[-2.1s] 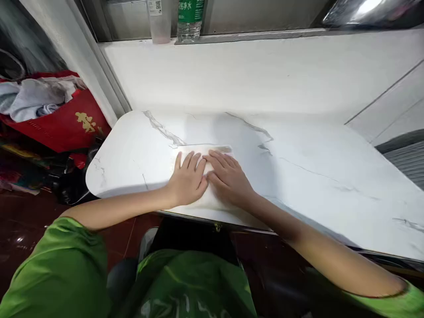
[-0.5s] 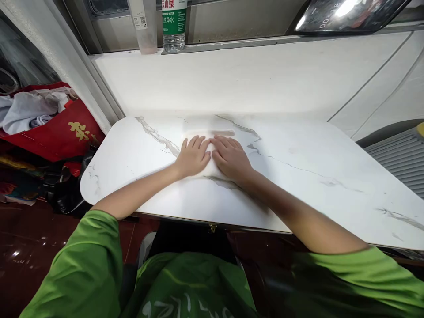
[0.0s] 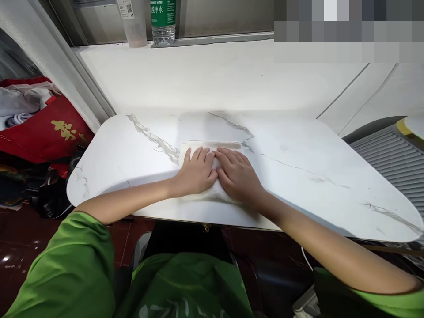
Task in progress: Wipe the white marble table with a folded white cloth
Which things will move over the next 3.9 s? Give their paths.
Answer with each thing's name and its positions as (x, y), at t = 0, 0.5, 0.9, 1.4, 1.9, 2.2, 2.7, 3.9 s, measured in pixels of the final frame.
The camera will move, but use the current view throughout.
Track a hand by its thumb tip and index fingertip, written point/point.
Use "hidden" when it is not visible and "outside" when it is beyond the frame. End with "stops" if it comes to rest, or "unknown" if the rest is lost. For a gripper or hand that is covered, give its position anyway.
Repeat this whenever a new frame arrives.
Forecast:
folded white cloth: (213, 171) (212, 129) (211, 128) (213, 145) (230, 177) (231, 157) (222, 126) (244, 184)
left hand: (214, 169)/(215, 156) (210, 125)/(213, 121) (209, 123)/(212, 118) (213, 142)/(214, 133) (234, 177)/(232, 162) (230, 155)/(230, 144) (221, 121)/(223, 116) (250, 185)/(243, 168)
right hand: (219, 166)/(209, 154) (215, 123)/(208, 119) (217, 122)/(209, 118) (219, 142)/(211, 132) (238, 175)/(226, 159) (235, 153)/(225, 143) (226, 121)/(218, 116) (254, 182)/(238, 166)

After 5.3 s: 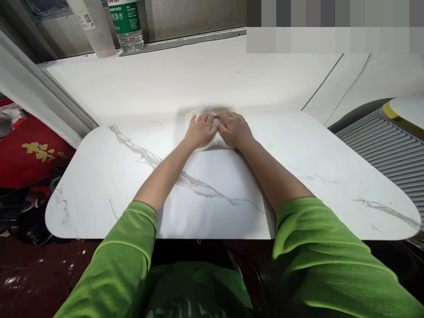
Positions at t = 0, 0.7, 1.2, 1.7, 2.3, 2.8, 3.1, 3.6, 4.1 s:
folded white cloth: (216, 130) (224, 155) (253, 186) (239, 134) (232, 127) (241, 150) (266, 175) (269, 158) (258, 133)
left hand: (213, 125)/(216, 119) (224, 152)/(221, 141) (263, 192)/(252, 169) (240, 130)/(242, 123) (232, 122)/(233, 115) (242, 148)/(240, 136) (276, 176)/(264, 159) (273, 157)/(269, 145) (261, 130)/(259, 122)
right hand: (218, 124)/(211, 119) (230, 151)/(219, 143) (266, 187)/(249, 172) (243, 130)/(234, 123) (237, 121)/(230, 115) (249, 148)/(236, 137) (279, 173)/(260, 160) (279, 154)/(264, 146) (265, 129)/(254, 123)

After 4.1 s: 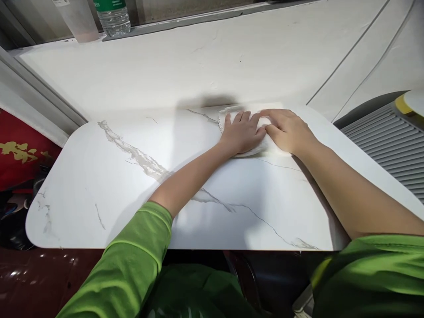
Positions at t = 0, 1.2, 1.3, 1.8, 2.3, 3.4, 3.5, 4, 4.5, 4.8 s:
folded white cloth: (257, 131) (251, 122) (248, 127) (233, 166) (212, 187) (197, 147) (191, 160) (177, 177) (173, 132) (174, 125)
left hand: (261, 127)/(258, 118) (254, 116)/(255, 111) (251, 121)/(251, 115) (233, 166)/(233, 151) (209, 182)/(217, 168) (195, 144)/(197, 139) (189, 156)/(193, 149) (172, 172)/(181, 164) (167, 125)/(174, 121) (168, 121)/(174, 116)
right hand: (265, 127)/(253, 119) (259, 116)/(248, 108) (258, 121)/(248, 111) (237, 163)/(230, 151) (216, 183)/(207, 170) (200, 143)/(196, 138) (195, 154)/(190, 149) (182, 171)/(175, 166) (177, 120)/(176, 124) (178, 112)/(179, 116)

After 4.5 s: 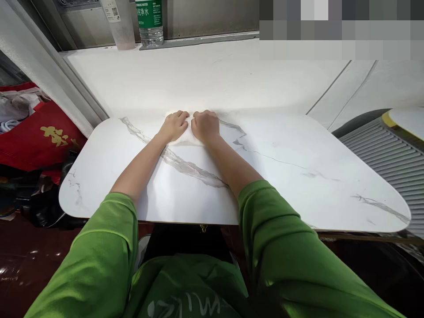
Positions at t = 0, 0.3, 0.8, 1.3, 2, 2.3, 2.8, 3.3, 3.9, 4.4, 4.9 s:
folded white cloth: (189, 128) (190, 123) (192, 121) (184, 136) (167, 167) (166, 140) (167, 127) (168, 124) (164, 130) (142, 164) (125, 177)
left hand: (185, 121)/(191, 118) (185, 118)/(190, 114) (186, 116)/(190, 113) (182, 132)/(185, 124) (164, 164)/(170, 151) (163, 137)/(169, 129) (163, 122)/(169, 114) (163, 120)/(169, 113) (161, 127)/(165, 119) (141, 161)/(146, 149) (125, 175)/(129, 161)
right hand: (194, 118)/(192, 122) (195, 111)/(194, 116) (197, 109)/(195, 113) (189, 129)/(184, 123) (169, 160)/(163, 152) (168, 135)/(165, 133) (172, 117)/(171, 119) (173, 114)/(170, 114) (169, 124)/(169, 117) (144, 161)/(148, 146) (127, 173)/(128, 159)

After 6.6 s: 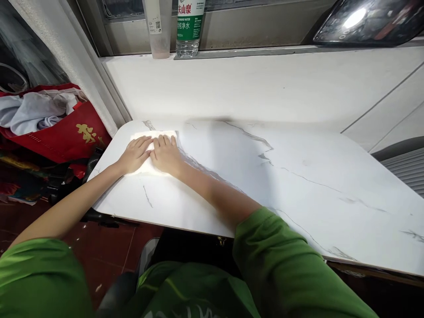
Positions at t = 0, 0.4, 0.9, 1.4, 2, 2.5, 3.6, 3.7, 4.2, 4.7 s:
folded white cloth: (150, 153) (120, 180) (123, 157) (139, 133) (144, 131) (158, 152) (219, 184) (220, 184) (218, 177) (231, 132)
left hand: (150, 150)/(154, 141) (118, 177)/(123, 162) (123, 155)/(127, 145) (139, 129)/(143, 123) (143, 127)/(147, 121) (156, 148)/(160, 139) (219, 182)/(217, 167) (220, 182)/(218, 167) (222, 174)/(221, 158) (229, 128)/(232, 121)
right hand: (153, 150)/(156, 139) (120, 175)/(122, 159) (124, 154)/(127, 145) (141, 128)/(142, 123) (146, 126)/(147, 121) (162, 147)/(159, 140) (227, 180)/(216, 167) (227, 179)/(216, 167) (224, 165)/(217, 153) (235, 122)/(225, 124)

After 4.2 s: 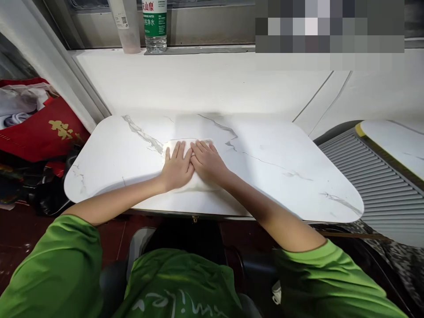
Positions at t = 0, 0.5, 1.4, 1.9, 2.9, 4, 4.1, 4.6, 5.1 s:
folded white cloth: (191, 165) (203, 126) (231, 182) (233, 132) (285, 184) (273, 129) (272, 130) (251, 170) (242, 142)
left hand: (192, 162)/(192, 149) (200, 122)/(203, 115) (234, 182)/(230, 163) (235, 129)/(235, 120) (294, 186)/(285, 166) (275, 124)/(274, 115) (273, 127)/(273, 118) (256, 169)/(258, 155) (244, 139)/(246, 130)
right hand: (194, 155)/(190, 145) (205, 116)/(198, 118) (237, 175)/(227, 160) (238, 126)/(228, 122) (296, 181)/(278, 161) (278, 123)/(271, 115) (276, 126)/(271, 117) (258, 166)/(250, 150) (247, 136)/(239, 130)

